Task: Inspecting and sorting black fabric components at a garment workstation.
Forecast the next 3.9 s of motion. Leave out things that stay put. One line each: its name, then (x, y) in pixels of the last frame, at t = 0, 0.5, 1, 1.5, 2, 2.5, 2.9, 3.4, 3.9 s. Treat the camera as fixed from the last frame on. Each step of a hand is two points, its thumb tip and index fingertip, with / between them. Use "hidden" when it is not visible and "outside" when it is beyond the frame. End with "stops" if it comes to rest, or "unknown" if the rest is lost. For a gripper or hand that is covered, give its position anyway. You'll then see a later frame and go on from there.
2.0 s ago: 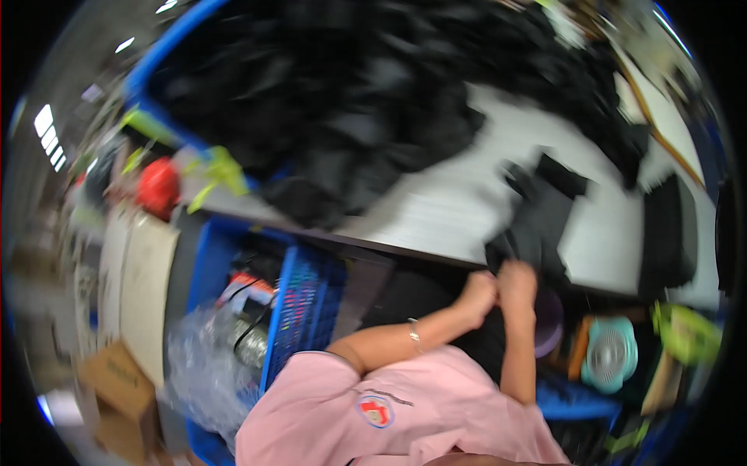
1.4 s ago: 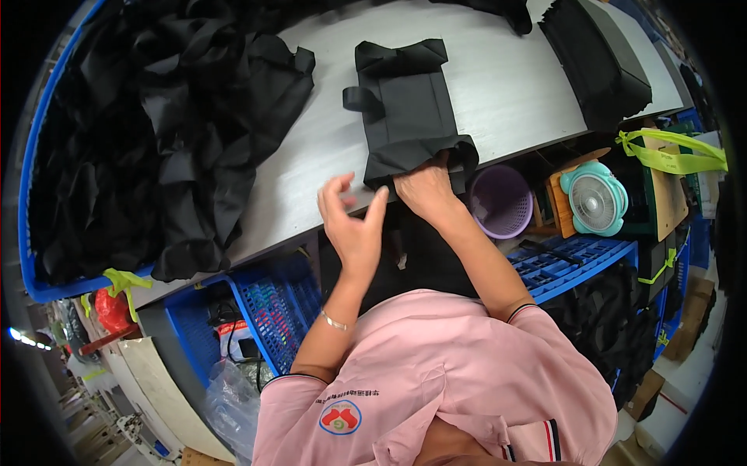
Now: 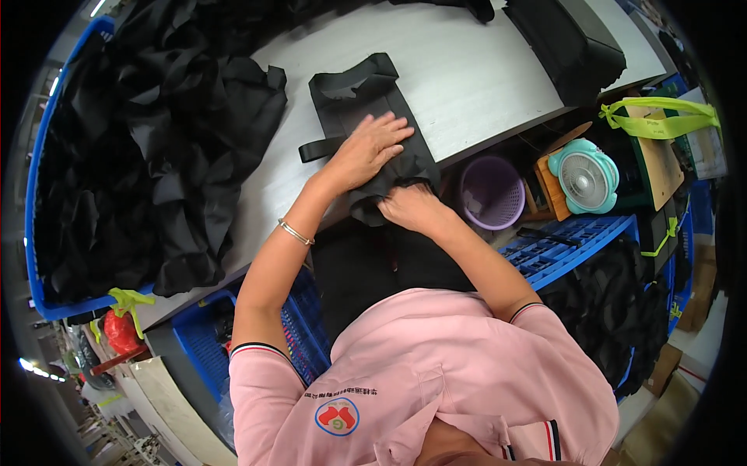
black fabric pouch with loop: (371, 134) (385, 154) (448, 172) (573, 341) (575, 366) stops
black fabric pouch with loop: outside outside outside outside outside outside outside (433, 112) (424, 168)
left hand: (399, 141)/(405, 121) (361, 124)/(346, 97) (401, 153)/(381, 125) (330, 133)/(327, 123) (350, 151)/(351, 140) (359, 155)/(358, 146) (371, 155)/(361, 135) (432, 154)/(439, 141) (477, 264)/(481, 259)
right hand: (375, 194)/(376, 187) (382, 228)/(377, 202) (455, 222)/(460, 204) (535, 363)/(537, 359) (530, 374)/(533, 388) (492, 60)/(495, 43) (478, 29)/(483, 17) (438, 195)/(437, 181) (378, 96)/(364, 84)

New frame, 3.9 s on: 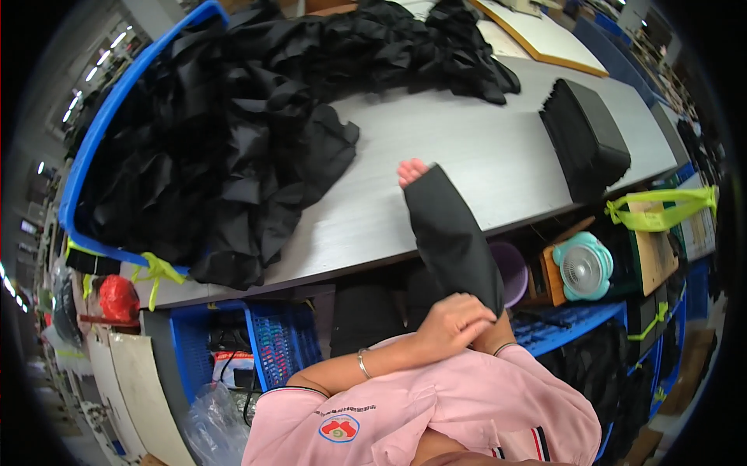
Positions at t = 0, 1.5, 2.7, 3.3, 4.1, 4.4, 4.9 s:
black fabric pouch with loop: (453, 239) (420, 303) (401, 295) (409, 245) (415, 241) (411, 231) (426, 177)
left hand: (483, 317)/(487, 314) (424, 245)/(422, 241) (432, 255)/(423, 216) (433, 253)/(439, 223) (424, 257)/(427, 231) (388, 229)/(404, 219) (404, 235)/(409, 227)
right hand: (428, 174)/(418, 161) (459, 290)/(443, 290) (450, 299)/(444, 290) (461, 241)/(480, 213) (474, 237)/(471, 231) (466, 226)/(464, 231) (490, 148)/(489, 145)

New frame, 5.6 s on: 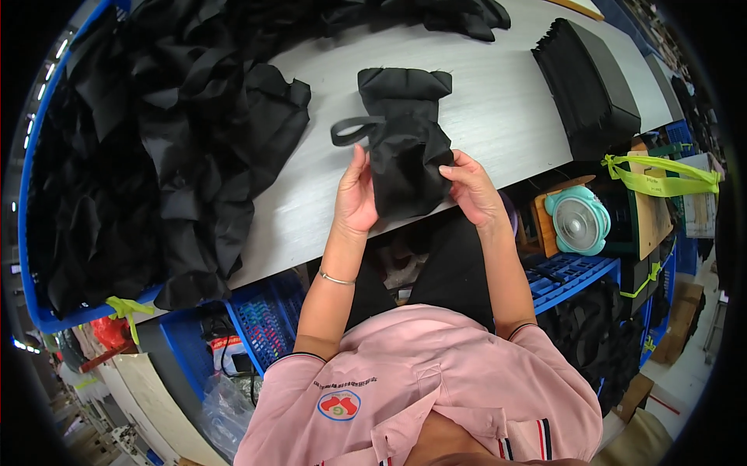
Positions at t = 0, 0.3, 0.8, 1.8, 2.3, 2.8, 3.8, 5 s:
black fabric pouch with loop: (404, 142) (406, 140) (399, 120) (403, 114) (403, 114) (403, 114) (417, 104) (472, 171)
flat dark grey insert panel: hidden hidden (606, 73) (601, 68) (565, 115) (484, 244) (444, 217) hidden
left hand: (359, 146)/(385, 140) (390, 159)/(394, 139) (378, 163)/(352, 124) (413, 213)/(401, 189) (434, 219)/(450, 210) (466, 233)/(498, 230) (392, 160)/(410, 134) (440, 246)/(457, 212)
right hand: (448, 165)/(437, 155) (437, 144)/(433, 145) (457, 152)/(463, 132) (598, 77)/(602, 78) (550, 149)/(552, 153) (477, 294)/(478, 288) (456, 223)/(454, 193) (485, 183)/(470, 164)

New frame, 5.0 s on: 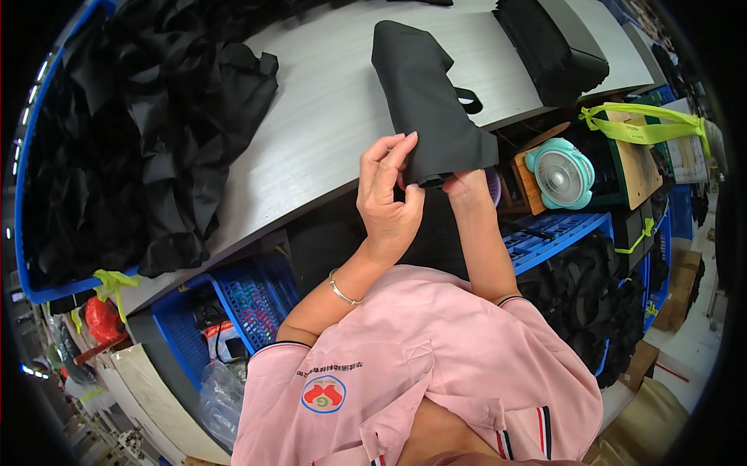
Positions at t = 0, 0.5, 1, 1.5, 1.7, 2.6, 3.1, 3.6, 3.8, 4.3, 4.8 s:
black fabric pouch with loop: (430, 107) (426, 105) (396, 111) (388, 114) (388, 126) (410, 185) (397, 173) (382, 216) (386, 212) (542, 318) (523, 330)
left hand: (405, 181)/(414, 138) (397, 182)/(391, 141) (365, 180)/(371, 163) (395, 198)/(401, 198) (391, 208)/(395, 198) (356, 210)/(366, 200) (342, 207)/(359, 207) (339, 209)/(351, 209) (385, 208)/(393, 198) (433, 227)/(435, 217) (465, 210)/(462, 196)
right hand: (445, 118)/(430, 105) (434, 120)/(423, 107) (384, 166)/(381, 151) (386, 186)/(376, 168) (381, 196)/(368, 180) (424, 171)/(422, 171) (404, 162)/(395, 152) (400, 206)/(409, 190) (441, 211)/(454, 200) (574, 339)/(576, 338) (539, 375)/(551, 394)

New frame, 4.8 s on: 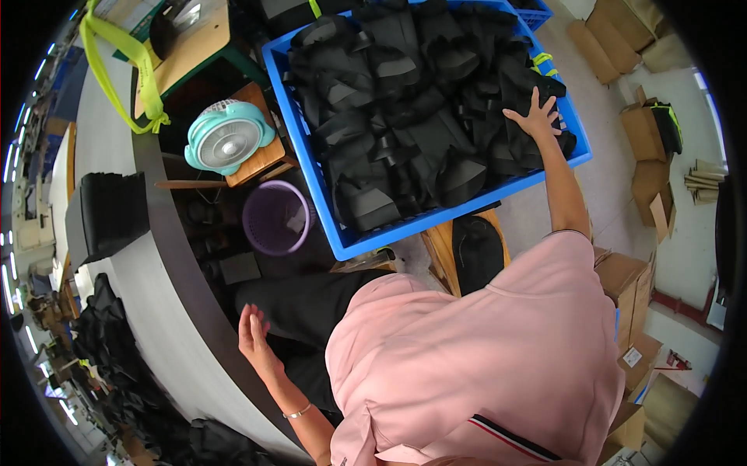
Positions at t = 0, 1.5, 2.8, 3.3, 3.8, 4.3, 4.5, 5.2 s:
left hand: (254, 316)/(249, 305) (365, 225)/(363, 202) (330, 180)/(314, 155) (327, 182)/(315, 162) (322, 185)/(315, 163) stops
right hand: (504, 111)/(536, 87) (406, 193)/(377, 174) (354, 98)/(367, 78) (395, 64)/(405, 38) (413, 81)/(431, 68) (466, 48)/(481, 35) (463, 52)/(472, 39) (448, 61)/(454, 52)

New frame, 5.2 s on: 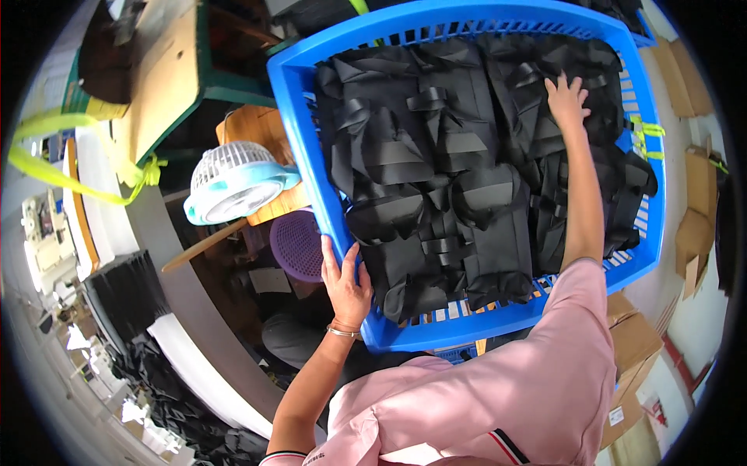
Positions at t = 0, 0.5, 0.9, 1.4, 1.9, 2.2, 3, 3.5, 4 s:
left hand: (364, 266)/(360, 244) (366, 262)/(363, 239) (370, 261)/(367, 239) (364, 257)/(360, 239) (370, 255)/(350, 234) (377, 319)/(343, 297) (251, 418)/(247, 419) (252, 409)/(251, 409) (254, 418)/(252, 413)
right hand: (550, 86)/(559, 73) (395, 172)/(371, 148) (407, 166)/(390, 137) (408, 281)/(405, 240) (439, 266)/(440, 230) (473, 232)/(490, 189) (472, 227)/(486, 206) (297, 374)/(285, 365) (278, 411)/(257, 415)

